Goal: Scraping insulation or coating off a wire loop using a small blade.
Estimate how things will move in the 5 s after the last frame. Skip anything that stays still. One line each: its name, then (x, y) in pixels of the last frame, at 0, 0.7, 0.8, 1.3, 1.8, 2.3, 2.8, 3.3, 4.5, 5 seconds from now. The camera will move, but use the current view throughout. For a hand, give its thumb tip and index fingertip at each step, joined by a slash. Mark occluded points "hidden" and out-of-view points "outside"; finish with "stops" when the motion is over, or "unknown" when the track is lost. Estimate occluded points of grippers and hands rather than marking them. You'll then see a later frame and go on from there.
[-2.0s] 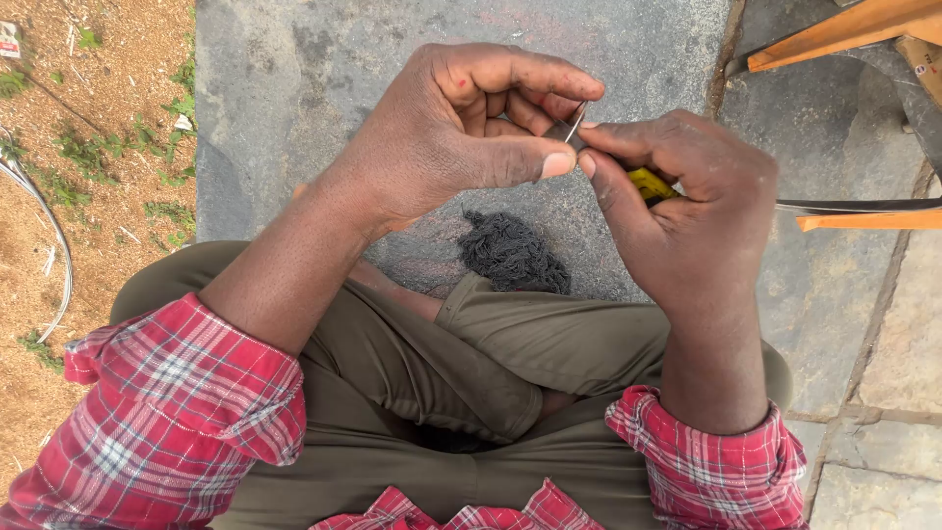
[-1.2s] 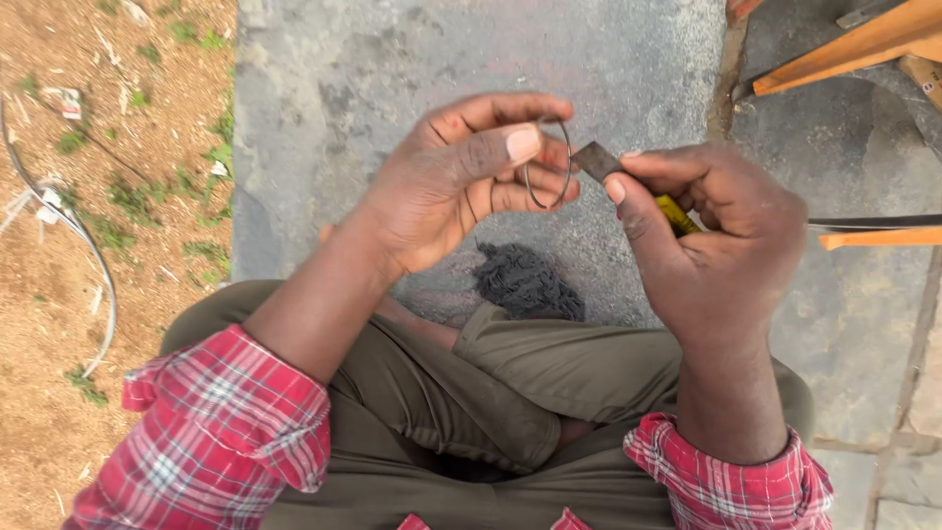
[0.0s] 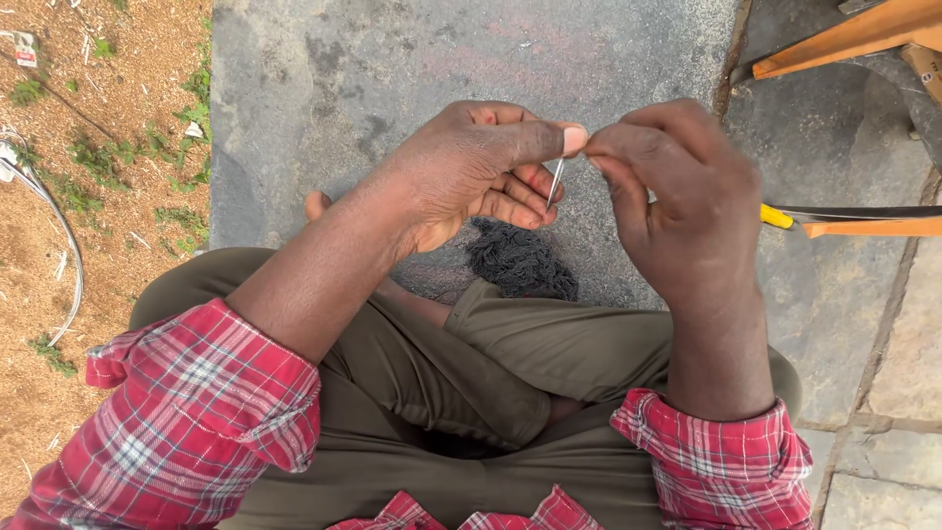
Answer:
thin metal wire ring: (556, 174) (559, 172) (563, 165) (563, 159) (570, 159) (593, 165) (577, 132) (555, 168) (556, 152) hidden
yellow utility knife: (692, 188) (659, 200) (665, 185) (656, 192) (666, 192) (657, 184) (602, 199) (593, 203) (563, 206) (571, 196)
left hand: (567, 138)/(555, 161) (568, 153)/(577, 137) (571, 147)/(585, 128) (557, 150)/(561, 52) (555, 154)/(581, 72) (562, 131)/(591, 109) (530, 121)/(575, 94) (533, 144)/(562, 124) (538, 129)/(574, 107) (556, 138)/(582, 107)
right hand: (593, 152)/(601, 147) (586, 174)/(593, 167) (607, 147)/(609, 138) (586, 157)/(602, 152) (599, 158)/(614, 148) (625, 129)/(634, 114) (602, 125)/(621, 125) (570, 142)/(582, 127) (557, 142)/(569, 124) (578, 131)/(592, 119)

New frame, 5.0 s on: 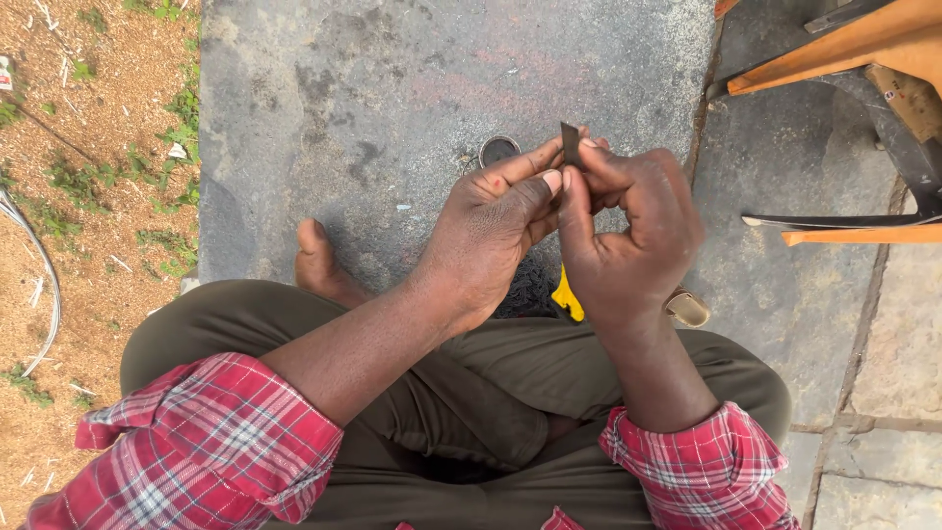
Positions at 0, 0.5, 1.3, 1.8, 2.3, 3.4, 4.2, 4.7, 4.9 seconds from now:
thin metal wire ring: hidden hidden (582, 166) (581, 168) (591, 169) (596, 182) (478, 163) (420, 153) (402, 172)
yellow utility knife: (568, 228) (589, 231) (601, 229) (649, 217) (638, 215) (620, 212) (614, 197) (575, 186) (519, 194)
left hand: (552, 172)/(574, 140) (560, 181)/(576, 136) (573, 200)/(595, 154) (583, 202)/(589, 179) (581, 209)/(587, 192) (580, 223)/(577, 209) (552, 232)/(563, 214) (428, 194)/(421, 189) (411, 212)/(410, 197)
right hand: (573, 166)/(587, 156) (595, 170)/(611, 162) (613, 168)/(635, 146) (606, 168)/(616, 154) (616, 160)/(627, 146) (614, 157)/(627, 134) (598, 166)/(605, 137) (541, 151)/(544, 126) (480, 165)/(482, 142)

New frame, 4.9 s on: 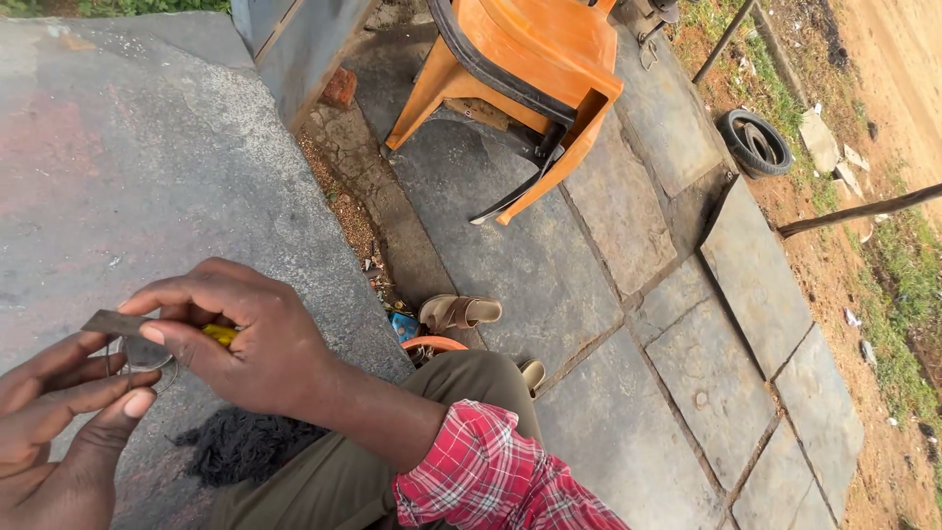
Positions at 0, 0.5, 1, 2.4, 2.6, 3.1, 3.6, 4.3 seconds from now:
thin metal wire ring: (118, 361) (282, 287) (273, 299) (250, 271) (242, 267) (252, 266) (252, 278) (260, 284)
yellow utility knife: (216, 336) (338, 310) (320, 336) (340, 307) (338, 312) (334, 305) (330, 312) (330, 299)
left hand: (148, 390)/(143, 376) (272, 306)/(290, 294) (279, 314)/(288, 273) (248, 298)/(254, 269) (248, 297)/(250, 275) (246, 299)/(237, 292) (239, 296)/(229, 290) (251, 303)/(241, 293)
right hand: (155, 335)/(144, 316) (299, 280)/(293, 258) (287, 287)/(284, 265) (302, 288)/(295, 275) (296, 284)/(288, 267) (283, 297)/(277, 280) (277, 309)/(269, 288) (274, 290)/(272, 272)

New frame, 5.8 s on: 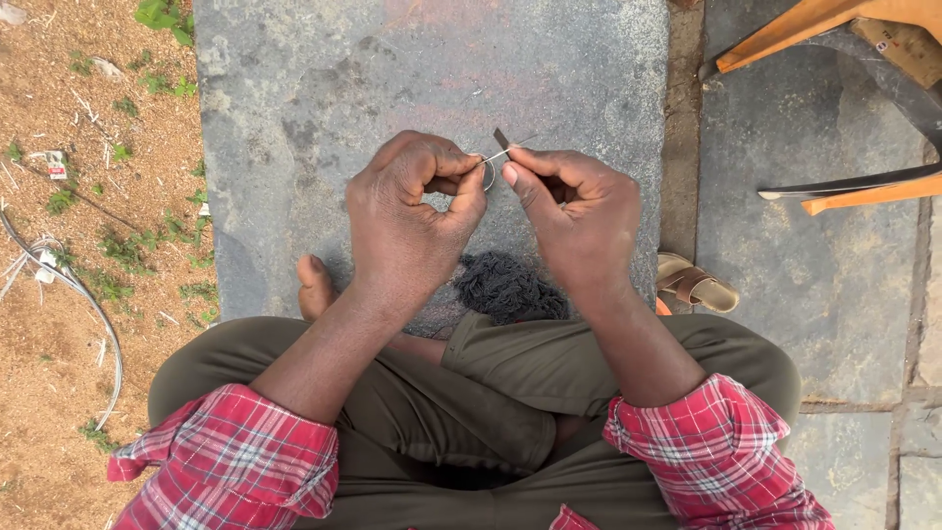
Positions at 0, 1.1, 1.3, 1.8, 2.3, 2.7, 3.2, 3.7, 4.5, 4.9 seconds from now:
thin metal wire ring: (502, 153) (502, 139) (492, 135) (462, 128) (482, 132) (464, 119) (474, 129) (468, 123) (506, 154) (509, 155)
yellow utility knife: (552, 203) (526, 230) (542, 222) (531, 211) (521, 229) (517, 219) (535, 219) (522, 220) (535, 236) (524, 234)
left hand: (481, 166)/(466, 174) (475, 164)/(460, 170) (468, 164)/(457, 165) (445, 147)/(444, 151) (457, 153)/(450, 156) (447, 151)/(444, 156) (447, 151)/(442, 158) (455, 155)/(448, 160) (478, 165)/(461, 170) (480, 165)/(462, 173)
right hand: (506, 177)/(511, 153) (498, 182)/(502, 160) (510, 172)/(513, 154) (492, 178)/(494, 155) (495, 180)/(498, 159) (483, 186)/(485, 167) (501, 177)/(502, 159) (488, 178)/(491, 157) (513, 170)/(509, 157) (502, 174)/(496, 164)

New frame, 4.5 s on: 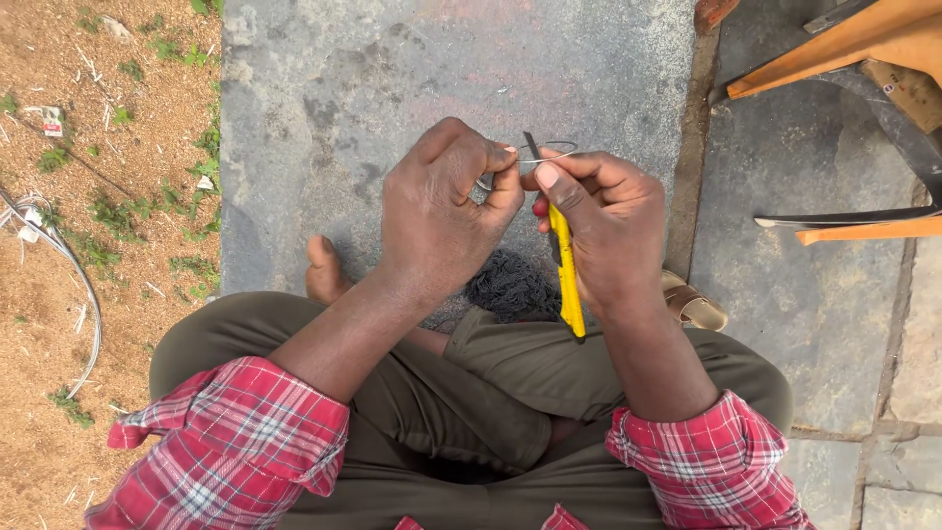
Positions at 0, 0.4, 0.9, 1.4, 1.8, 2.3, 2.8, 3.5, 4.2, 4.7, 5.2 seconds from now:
thin metal wire ring: (545, 153) (547, 154) (534, 139) (520, 123) (521, 126) (515, 123) (500, 118) (518, 128) (522, 124) (517, 146) (529, 141)
yellow utility knife: (561, 237) (548, 235) (553, 237) (551, 230) (559, 226) (556, 231) (548, 228) (539, 231) (551, 222) (548, 234) (559, 232)
left hand: (515, 161)/(499, 164) (517, 161)/(499, 167) (503, 149)/(486, 161) (495, 144)/(478, 151) (495, 148)/(481, 154) (494, 152)/(482, 157) (476, 142)/(467, 143) (487, 146)/(478, 150) (503, 152)/(486, 159) (502, 151)/(481, 166) (499, 151)/(479, 168)
right hand: (547, 170)/(542, 157) (534, 173)/(527, 163) (543, 172)/(538, 158) (523, 166)/(520, 150) (541, 162)/(538, 145) (529, 174)/(526, 158) (529, 175)/(528, 157) (518, 180)/(518, 162) (522, 167)/(520, 150) (528, 170)/(527, 156) (533, 166)/(530, 150)

